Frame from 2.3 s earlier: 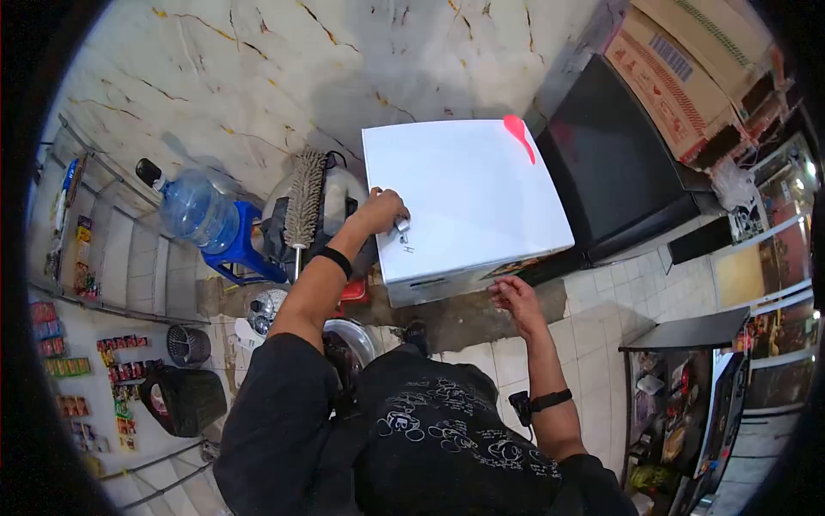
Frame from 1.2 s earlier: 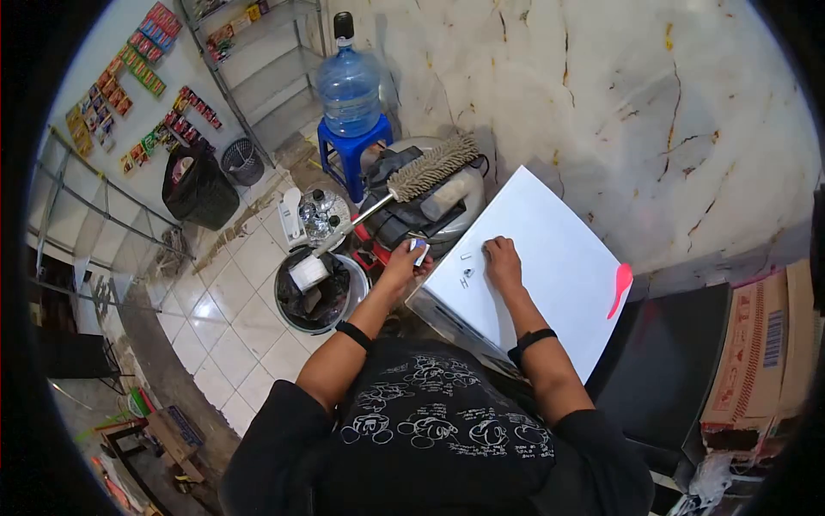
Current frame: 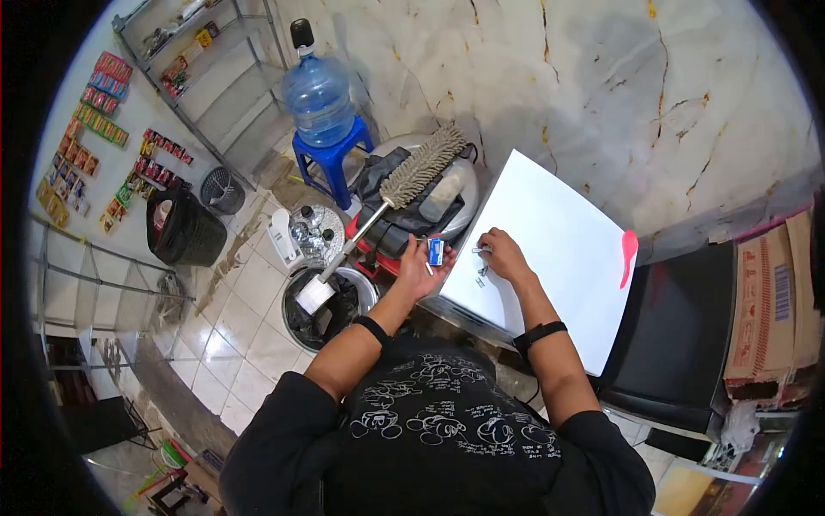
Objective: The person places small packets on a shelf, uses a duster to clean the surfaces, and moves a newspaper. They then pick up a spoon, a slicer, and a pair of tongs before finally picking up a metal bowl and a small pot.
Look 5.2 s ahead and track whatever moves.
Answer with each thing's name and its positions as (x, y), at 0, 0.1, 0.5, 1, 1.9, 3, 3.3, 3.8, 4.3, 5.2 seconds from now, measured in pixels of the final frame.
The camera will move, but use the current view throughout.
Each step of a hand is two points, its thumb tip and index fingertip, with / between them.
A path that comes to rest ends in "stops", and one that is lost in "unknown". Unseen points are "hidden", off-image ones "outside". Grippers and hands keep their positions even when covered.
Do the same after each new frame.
small blue packets: (436, 252) (435, 251) (438, 242) (438, 245) (455, 244) (440, 248) (440, 246) (442, 247) (416, 257) (359, 395)
small metal clips: (482, 271) (482, 271) (481, 271) (481, 270) (447, 264) (434, 266) (433, 264) (437, 267) hidden hidden
left hand: (408, 234)/(437, 235) (407, 234)/(436, 235) (411, 227)/(443, 223) (415, 228)/(441, 228) (432, 228)/(461, 233) (431, 233)/(447, 229) (430, 230)/(446, 228) (427, 234)/(453, 231) (401, 250)/(424, 241) (339, 401)/(351, 381)
right hand: (484, 255)/(483, 248) (476, 252)/(478, 245) (446, 261)/(452, 252) (480, 280)/(482, 261) (456, 265)/(454, 256) (482, 281)/(482, 274) (482, 287)/(481, 276) (449, 264)/(452, 256) (414, 292)/(408, 277) (385, 431)/(363, 425)

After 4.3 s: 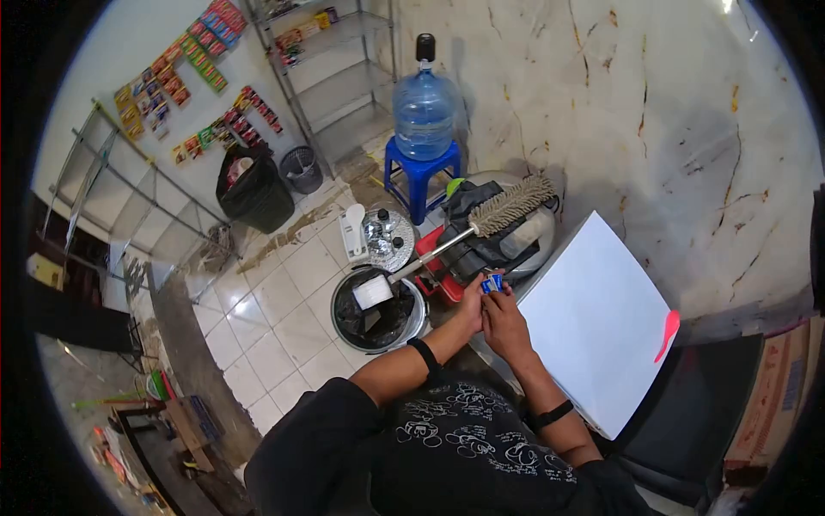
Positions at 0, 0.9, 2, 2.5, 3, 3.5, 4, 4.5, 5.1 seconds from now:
small blue packets: (492, 284) (398, 394) outside outside outside outside outside outside outside
left hand: (480, 274)/(504, 271) (377, 394)/(396, 378) outside/(216, 513) outside outside outside outside outside outside
right hand: (487, 312)/(486, 298) (413, 434)/(395, 422) outside outside outside outside outside outside outside

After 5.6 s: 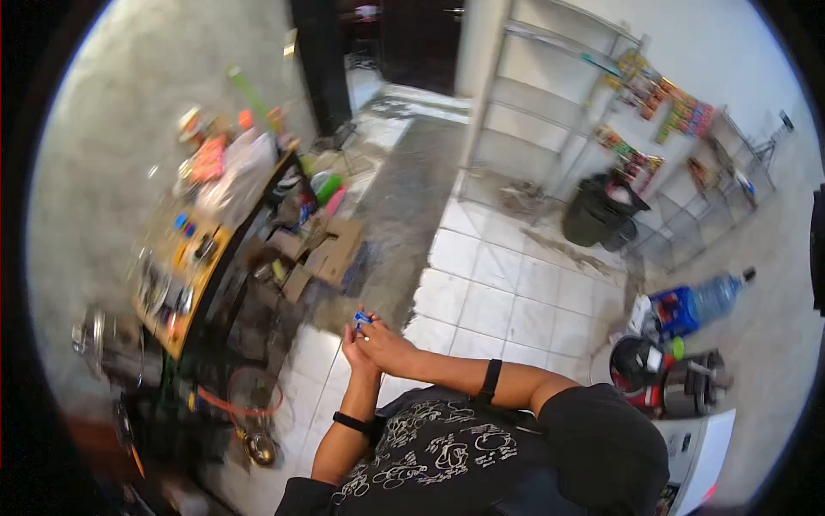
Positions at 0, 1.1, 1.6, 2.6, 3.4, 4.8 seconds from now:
small blue packets: (362, 319) (567, 214) (642, 219) (662, 166) (657, 135) (574, 116)
left hand: (345, 324)/(361, 307) (556, 197)/(575, 210) (633, 204)/(649, 215) (653, 158)/(664, 163) (649, 128)/(656, 130) (568, 110)/(572, 111)
right hand: (368, 352)/(362, 340) (556, 215)/(559, 206) (640, 221)/(641, 212) (666, 163)/(664, 159) (668, 140)/(664, 133) (585, 120)/(581, 117)

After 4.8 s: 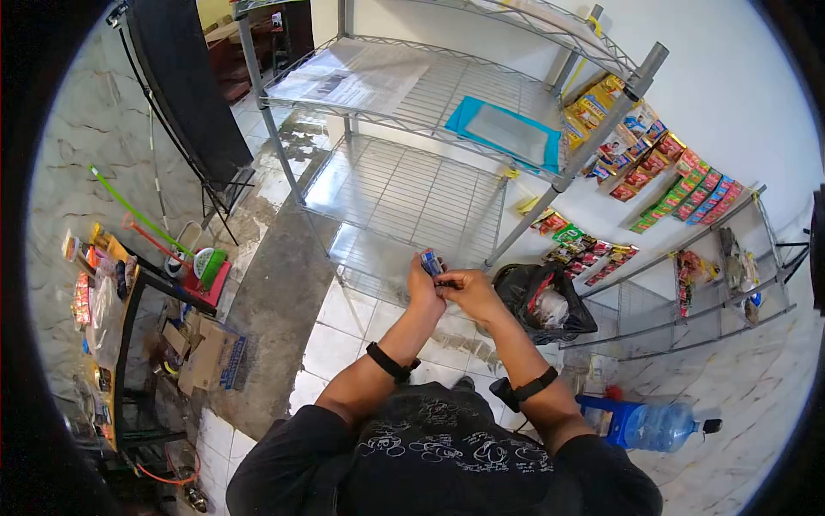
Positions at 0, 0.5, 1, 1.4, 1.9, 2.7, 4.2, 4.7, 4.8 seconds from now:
small blue packets: (431, 264) (416, 255) (382, 129) (489, 25) (597, 28) hidden (570, 28) stops
small metal clips: (442, 284) (431, 270) (463, 250) (489, 240) (543, 225) (592, 181) (617, 52) hidden hidden
left hand: (416, 254)/(432, 250) (412, 243)/(413, 236) (383, 120)/(379, 103) (511, 31)/(506, 3) (610, 35)/(602, 25) (624, 74)/(635, 61) (562, 14)/(559, 9) (552, 8)/(547, 0) (548, 10)/outside
right hand: (440, 292)/(435, 279) (438, 269)/(431, 260) (475, 252)/(467, 242) (498, 244)/(493, 232) (553, 226)/(548, 215) (596, 191)/(598, 170) (628, 59)/(632, 59) (591, 16)/(588, 11) (585, 19)/(580, 9)

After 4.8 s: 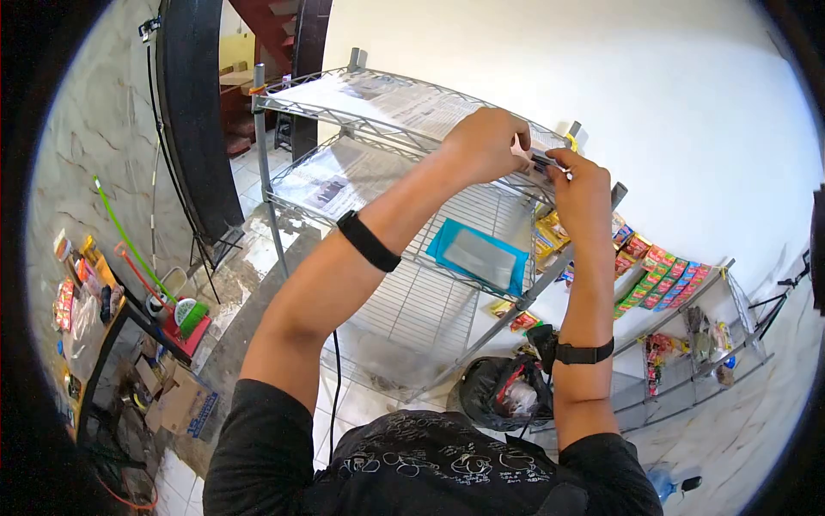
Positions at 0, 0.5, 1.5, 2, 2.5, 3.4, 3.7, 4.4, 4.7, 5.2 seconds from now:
beige duster with metal handle: hidden hidden hidden outside outside outside hidden (562, 515) (490, 388) (493, 253)
left hand: (523, 160)/(520, 145) (524, 166)/(522, 152) (473, 359)/(477, 354) (483, 471)/(489, 485) outside outside outside outside outside (413, 307)/(429, 282)
right hand: (555, 166)/(552, 154) (557, 166)/(563, 148) (451, 421)/(451, 405) (474, 478)/(488, 461) outside unknown

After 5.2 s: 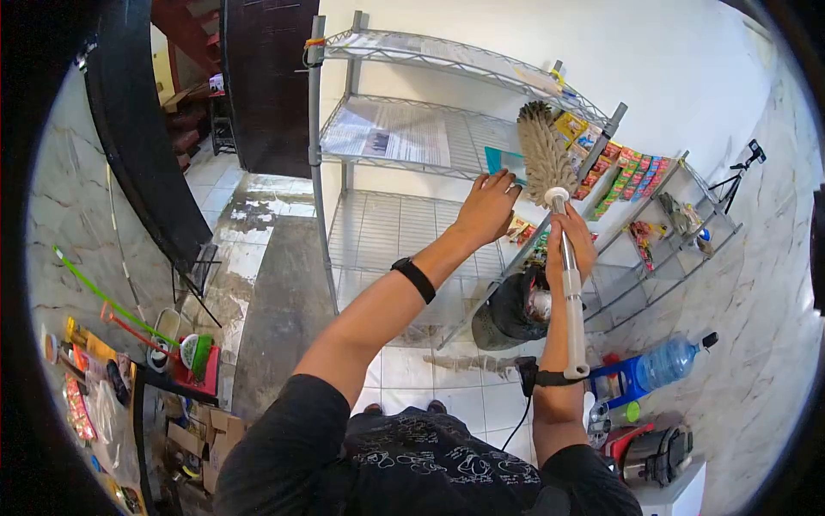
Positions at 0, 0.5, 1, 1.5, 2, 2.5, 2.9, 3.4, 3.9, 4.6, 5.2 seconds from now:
beige duster with metal handle: (547, 161) (507, 141) (538, 136) (510, 134) (535, 148) (504, 136) (492, 117) (432, 117) (364, 129) (415, 132) (426, 113)
folded newspaper: (387, 133) (387, 133) (387, 133) (379, 129) (375, 131) (366, 90) (350, 123) (247, 228) (213, 217) (255, 209) (265, 210)
left hand: (508, 213)/(518, 189) (500, 201)/(506, 176) (488, 159)/(480, 140) (444, 161)/(437, 142) (430, 143)/(446, 144) (386, 70)/(382, 57) (352, 114)/(343, 110) (179, 209)/(176, 200) (199, 191)/(195, 190) (248, 175)/(241, 175) (242, 173)/(240, 176)
right hand: (558, 225)/(561, 214) (535, 176)/(534, 169) (550, 170)/(553, 162) (550, 169)/(548, 165) (565, 184)/(564, 177) (501, 175)/(504, 168) (497, 161)/(501, 153) (475, 163)/(473, 156) (417, 180)/(414, 173) (496, 184)/(487, 175) (473, 168)/(469, 159)

